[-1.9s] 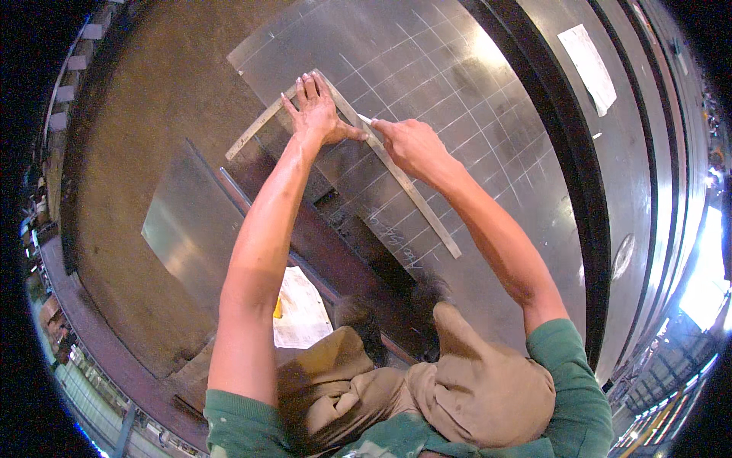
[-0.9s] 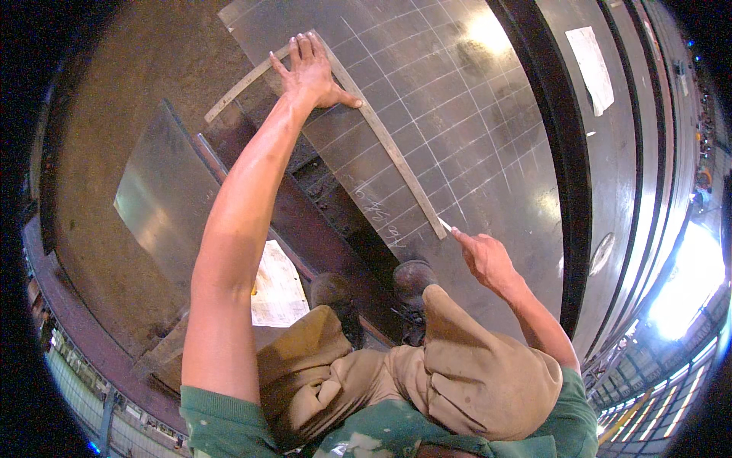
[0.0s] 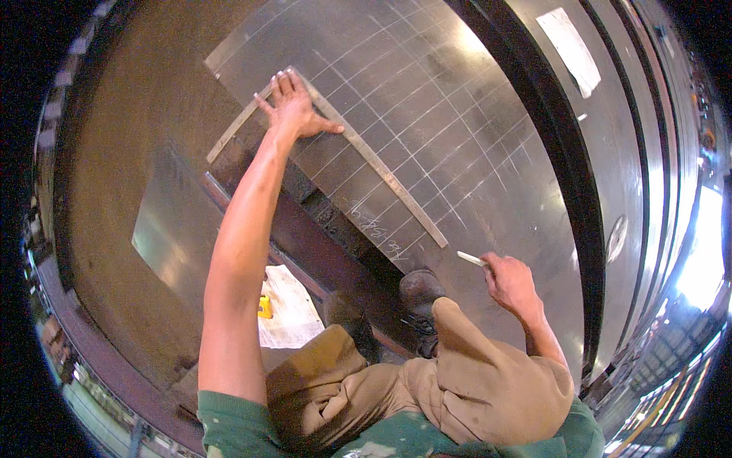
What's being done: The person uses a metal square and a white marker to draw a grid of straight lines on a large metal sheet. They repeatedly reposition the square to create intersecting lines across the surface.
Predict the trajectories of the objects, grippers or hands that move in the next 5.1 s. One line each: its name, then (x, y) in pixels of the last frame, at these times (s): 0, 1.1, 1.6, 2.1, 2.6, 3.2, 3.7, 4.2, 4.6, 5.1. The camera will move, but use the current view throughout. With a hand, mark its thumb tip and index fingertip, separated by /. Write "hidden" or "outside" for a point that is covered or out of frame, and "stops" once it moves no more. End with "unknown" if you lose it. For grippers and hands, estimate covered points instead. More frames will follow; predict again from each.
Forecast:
L-shaped metal square: (367, 152) (351, 169) stops
white marker stick: (472, 259) (422, 260) (419, 263) stops
left hand: (338, 130)/(287, 69) (262, 103)/(273, 77) (257, 104)/(268, 77) (255, 107)/(268, 80) (256, 104)/(268, 80) (257, 106)/(269, 80) (257, 105)/(269, 81) (259, 106)/(268, 85) stops
right hand: (487, 274)/(489, 262) (425, 264)/(432, 252) (421, 260)/(430, 255) stops

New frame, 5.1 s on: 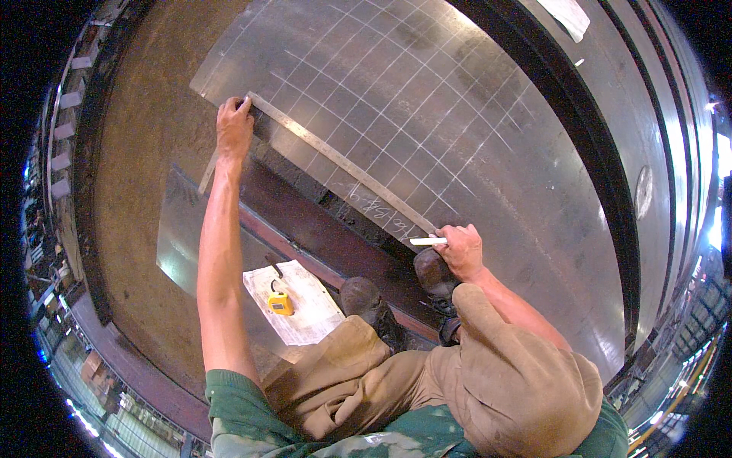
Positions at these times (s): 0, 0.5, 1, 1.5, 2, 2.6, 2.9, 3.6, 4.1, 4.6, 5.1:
white marker stick: (429, 242) (430, 242) (430, 241) (428, 241) (431, 241) (407, 144) (290, 93) (259, 93) (305, 125) (377, 174) (443, 227)
left hand: (246, 115)/(248, 96) (248, 115)/(249, 96) (268, 110)/(248, 101) (299, 133)/(253, 103) (303, 141)/(250, 99) (308, 142)/(251, 99) stops
right hand: (432, 239)/(441, 237) (433, 239)/(442, 238) (433, 239)/(442, 237) (434, 245)/(440, 237) (433, 244)/(439, 236) (421, 160)/(425, 150) (306, 104)/(302, 91) (273, 103)/(270, 96) (323, 137)/(316, 128) (404, 194)/(388, 177) (468, 247)/(452, 231)

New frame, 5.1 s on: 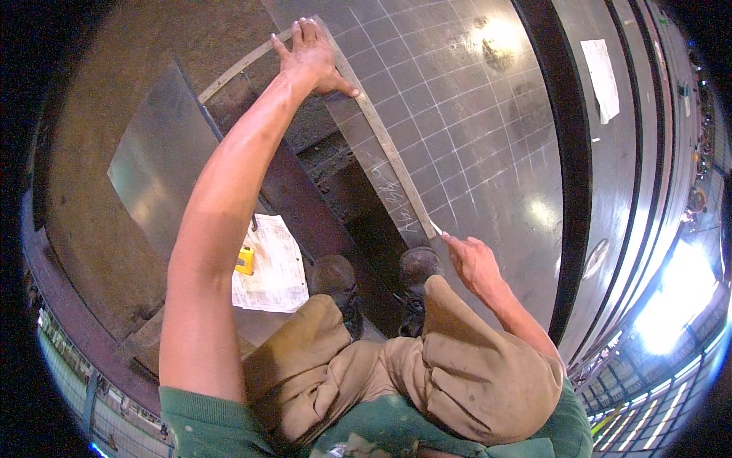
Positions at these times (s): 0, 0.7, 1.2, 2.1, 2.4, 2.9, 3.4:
L-shaped metal square: hidden (378, 128) (376, 129) (373, 130) (370, 128) (362, 125) (362, 126)
white marker stick: (438, 230) (438, 232) (430, 217) (422, 230) (413, 241) stops
right hand: (456, 255)/(446, 236) (452, 257)/(447, 238) (442, 247)/(440, 224) (426, 242)/(435, 231) (422, 244)/(430, 233) stops

